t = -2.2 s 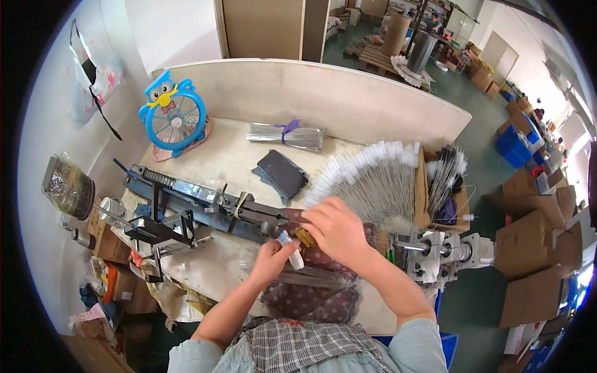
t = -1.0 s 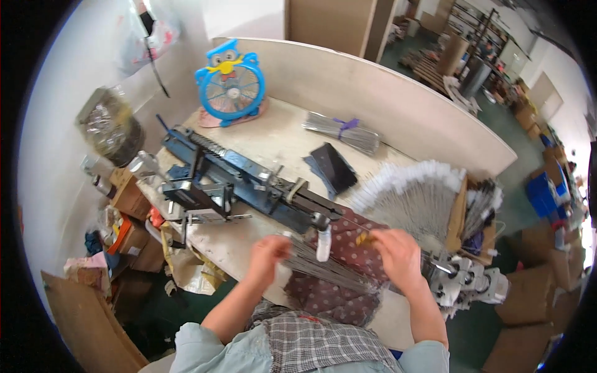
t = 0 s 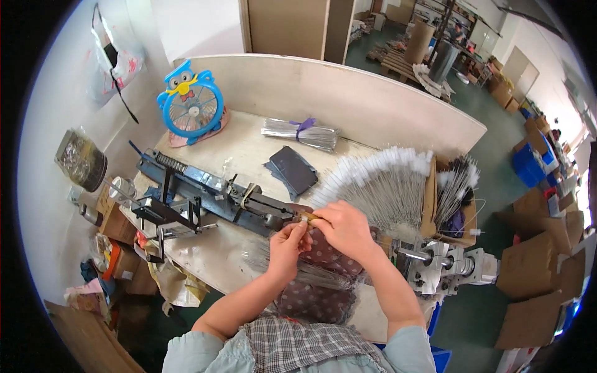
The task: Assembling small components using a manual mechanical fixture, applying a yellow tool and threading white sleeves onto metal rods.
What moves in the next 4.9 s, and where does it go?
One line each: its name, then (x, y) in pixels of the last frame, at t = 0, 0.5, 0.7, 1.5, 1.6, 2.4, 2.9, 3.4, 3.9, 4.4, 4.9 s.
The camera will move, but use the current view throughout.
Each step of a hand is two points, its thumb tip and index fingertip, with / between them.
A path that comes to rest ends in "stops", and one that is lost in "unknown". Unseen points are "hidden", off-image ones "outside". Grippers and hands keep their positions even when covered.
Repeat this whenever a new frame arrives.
yellow clip tool: (311, 218) (302, 223) (312, 227) (310, 223) (309, 223) hidden hidden (309, 233) stops
black crank handle: (156, 259) (156, 259) (156, 259) (156, 259) (156, 259) (156, 259) (156, 259) (156, 259) (156, 259) (145, 249) (154, 258)
thin wire brush stem: hidden hidden hidden hidden hidden hidden hidden (334, 230) (348, 234) stops
left hand: (301, 224)/(306, 228) (290, 220)/(305, 222) (297, 223)/(306, 223) (301, 225)/(306, 221) (303, 226)/(308, 222) (301, 224)/(306, 222) (306, 224)/(307, 225) (284, 221)/(305, 224) (290, 252)/(292, 241) (139, 243)/(147, 246) (292, 246)/(294, 243)
right hand: (318, 220)/(318, 216) (304, 230)/(309, 214) (310, 229)/(310, 214) (320, 233)/(320, 222) (321, 234)/(321, 221) (316, 231)/(316, 219) (318, 230)/(317, 217) (329, 240)/(332, 234) (344, 269)/(344, 263) (360, 285)/(360, 282) (371, 287)/(365, 280)

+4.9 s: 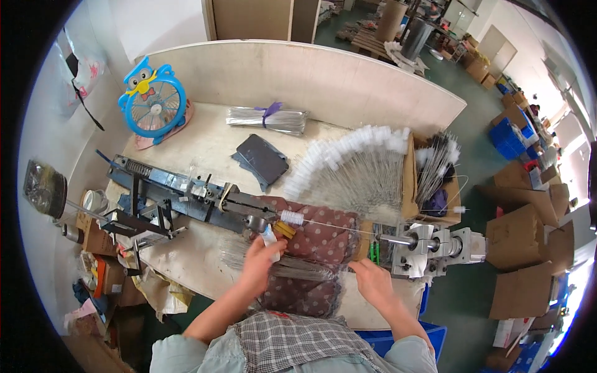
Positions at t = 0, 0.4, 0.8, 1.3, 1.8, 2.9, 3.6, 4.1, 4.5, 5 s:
yellow clip tool: (285, 229) (285, 229) (285, 229) (285, 229) hidden (285, 234) (295, 236) (302, 244) (318, 224) (312, 217)
white-wrapped clamp lever: (271, 242) (224, 229) (224, 229) (224, 229) (224, 229) (265, 241) (264, 242) (264, 242) hidden hidden
thin wire brush stem: hidden (322, 268) (391, 195) (363, 223) (325, 224) (314, 221) (314, 221) (314, 221) hidden hidden
white bristle tuft: hidden hidden hidden hidden hidden hidden hidden (197, 228) (296, 223) (283, 212)
left hand: (271, 240)/(273, 236) (238, 237)/(257, 249) (367, 244)/(367, 238) (357, 222)/(356, 214) (227, 233)/(241, 243) (253, 240)/(244, 230) (185, 242)/(193, 240) (194, 230)/(199, 234) (289, 232)/(296, 235) (285, 220)/(292, 223)
right hand: (358, 275)/(351, 268) (361, 276)/(359, 268) (422, 228)/(419, 218) (374, 226)/(375, 222) (273, 217)/(276, 213) (289, 239)/(289, 229) (297, 239)/(301, 230) (309, 248)/(312, 239) (329, 227)/(328, 216) (319, 220)/(321, 213)

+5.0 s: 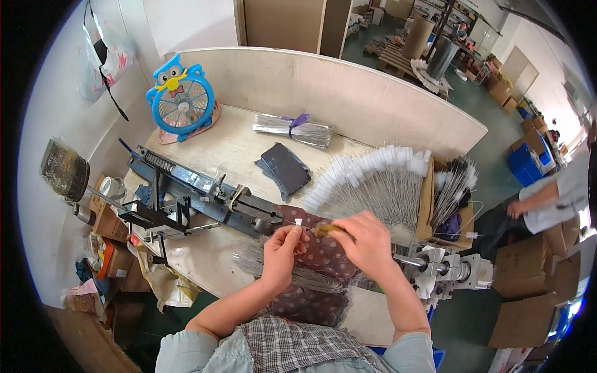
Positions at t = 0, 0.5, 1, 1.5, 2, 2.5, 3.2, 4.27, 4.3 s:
yellow clip tool: (326, 229) (307, 230) (304, 228) (299, 224) (302, 224) (302, 226) (301, 241) stops
black crank handle: (160, 260) (160, 260) (160, 260) (160, 260) (160, 260) (160, 260) (160, 260) (149, 254) (147, 262)
thin wire brush stem: hidden hidden hidden hidden hidden hidden (329, 236) (345, 242) (345, 242)
white bristle tuft: (298, 222) (300, 225) (300, 223) (297, 222) (304, 224) (305, 225) (309, 230) stops
left hand: (299, 230)/(306, 233) (290, 225)/(308, 233) (290, 227)/(300, 230) (296, 229)/(301, 227) (299, 229)/(304, 226) (292, 227)/(299, 226) (275, 225)/(299, 225) (143, 247)/(151, 247) (149, 249)/(157, 248)
right hand: (332, 233)/(335, 226) (309, 226)/(311, 222) (306, 232)/(307, 219) (310, 236)/(308, 224) (314, 237)/(315, 226) (307, 234)/(310, 219) (323, 243)/(325, 235) (336, 280)/(336, 277) (338, 281)/(337, 278)

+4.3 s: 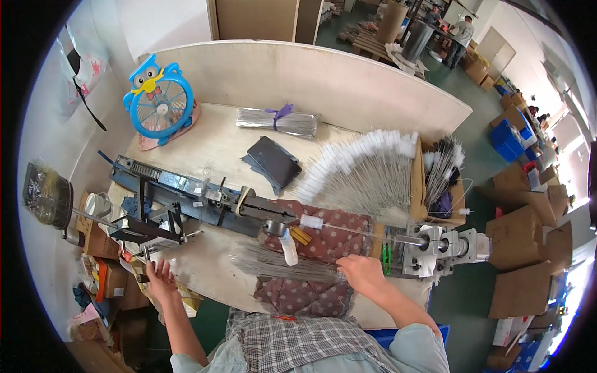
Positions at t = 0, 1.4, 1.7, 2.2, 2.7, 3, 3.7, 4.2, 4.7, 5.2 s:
yellow clip tool: (300, 236) (300, 236) (300, 236) (300, 236) (300, 236) (300, 236) (300, 236) (306, 241) (313, 244) (338, 229)
white-wrapped clamp lever: (288, 248) (288, 248) (288, 248) (288, 248) (288, 248) (234, 227) (290, 250) (280, 245) stops
thin wire brush stem: (343, 229) (334, 220) hidden hidden hidden hidden hidden hidden hidden hidden
thin wire brush stem: hidden (368, 189) (331, 232) (346, 208) (324, 227) (344, 217) (324, 223) (327, 222) (327, 222) hidden
white bristle tuft: hidden hidden hidden hidden hidden hidden hidden hidden (192, 235) (325, 221)
left hand: (144, 263)/(151, 260) (376, 227)/(374, 224) (349, 259)/(350, 248) (287, 251)/(295, 255) (270, 241)/(287, 253) (226, 221)/(246, 235) (290, 235)/(289, 243) (235, 235)/(233, 233) (196, 240)/(201, 242) (319, 228)/(325, 230)
right hand: (341, 270)/(340, 266) (399, 221)/(398, 213) (377, 235)/(375, 228) (382, 229)/(382, 224) (342, 231)/(341, 226) (292, 219)/(293, 215) (315, 227)/(316, 224) (305, 247)/(310, 240) (323, 246)/(320, 237) (346, 233)/(344, 222)

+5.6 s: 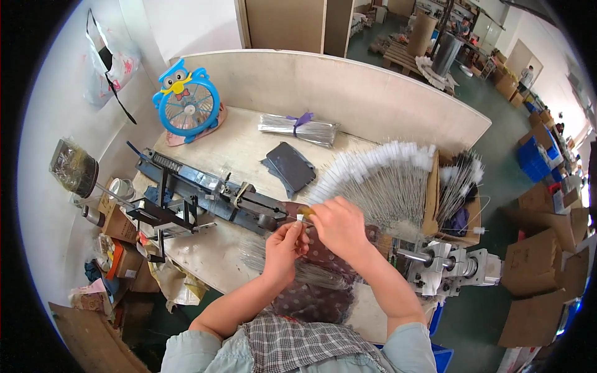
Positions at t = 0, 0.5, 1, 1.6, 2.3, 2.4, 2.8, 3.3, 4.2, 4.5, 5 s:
yellow clip tool: (307, 212) (309, 223) (303, 221) (305, 219) (304, 219) (304, 219) (304, 219) (305, 219) (298, 230) stops
black crank handle: (156, 258) (156, 258) (156, 258) (156, 258) (156, 258) (156, 258) (156, 258) (156, 258) (156, 258) (143, 260) (150, 260)
left hand: (295, 224)/(302, 228) (283, 219)/(305, 221) (296, 225)/(302, 224) (297, 224)/(303, 222) (300, 225)/(302, 224) (299, 225)/(303, 222) (299, 225)/(303, 219) (301, 224)/(303, 221) (257, 246)/(263, 236) (147, 245)/(155, 247) (223, 250)/(234, 247)
right hand: (314, 220)/(316, 215) (305, 229)/(309, 214) (310, 231)/(306, 219) (314, 232)/(312, 219) (312, 232)/(312, 219) (313, 233)/(312, 219) (312, 231)/(312, 219) (313, 234)/(314, 218) (342, 269)/(343, 263) (347, 275)/(346, 272) (369, 286)/(368, 283)

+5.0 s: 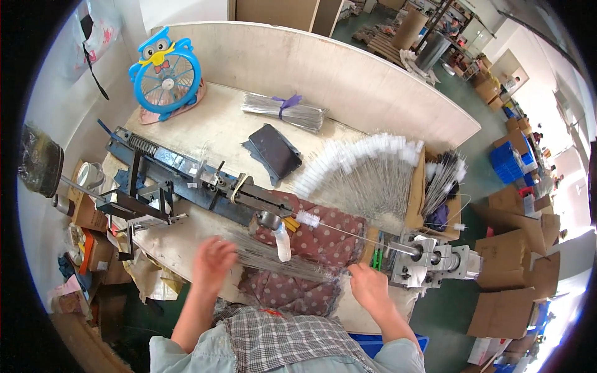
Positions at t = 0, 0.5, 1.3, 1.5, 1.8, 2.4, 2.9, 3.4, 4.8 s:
white-wrapped clamp lever: (283, 242) (241, 227) (237, 226) (237, 226) (237, 226) (276, 242) (269, 235) (273, 241) (273, 241)
thin wire brush stem: (343, 232) (343, 232) (365, 201) hidden hidden hidden hidden hidden hidden
thin wire brush stem: hidden hidden (369, 229) (324, 221) (336, 229) (326, 227) (332, 233) (332, 233) hidden
left hand: (204, 242)/(214, 238) (240, 227)/(261, 241) (363, 229)/(364, 222) (334, 254)/(342, 244) (256, 252)/(258, 249) (276, 236)/(266, 243) (279, 246)/(272, 241) (233, 251)/(230, 243) (167, 242)/(172, 241)
right hand: (355, 278)/(355, 276) (364, 278)/(365, 274) (379, 233)/(381, 230) (359, 241)/(362, 236) (282, 216)/(287, 213) (292, 206)/(296, 203) (333, 194)/(332, 196) (336, 193)/(336, 195) (298, 234)/(304, 220)

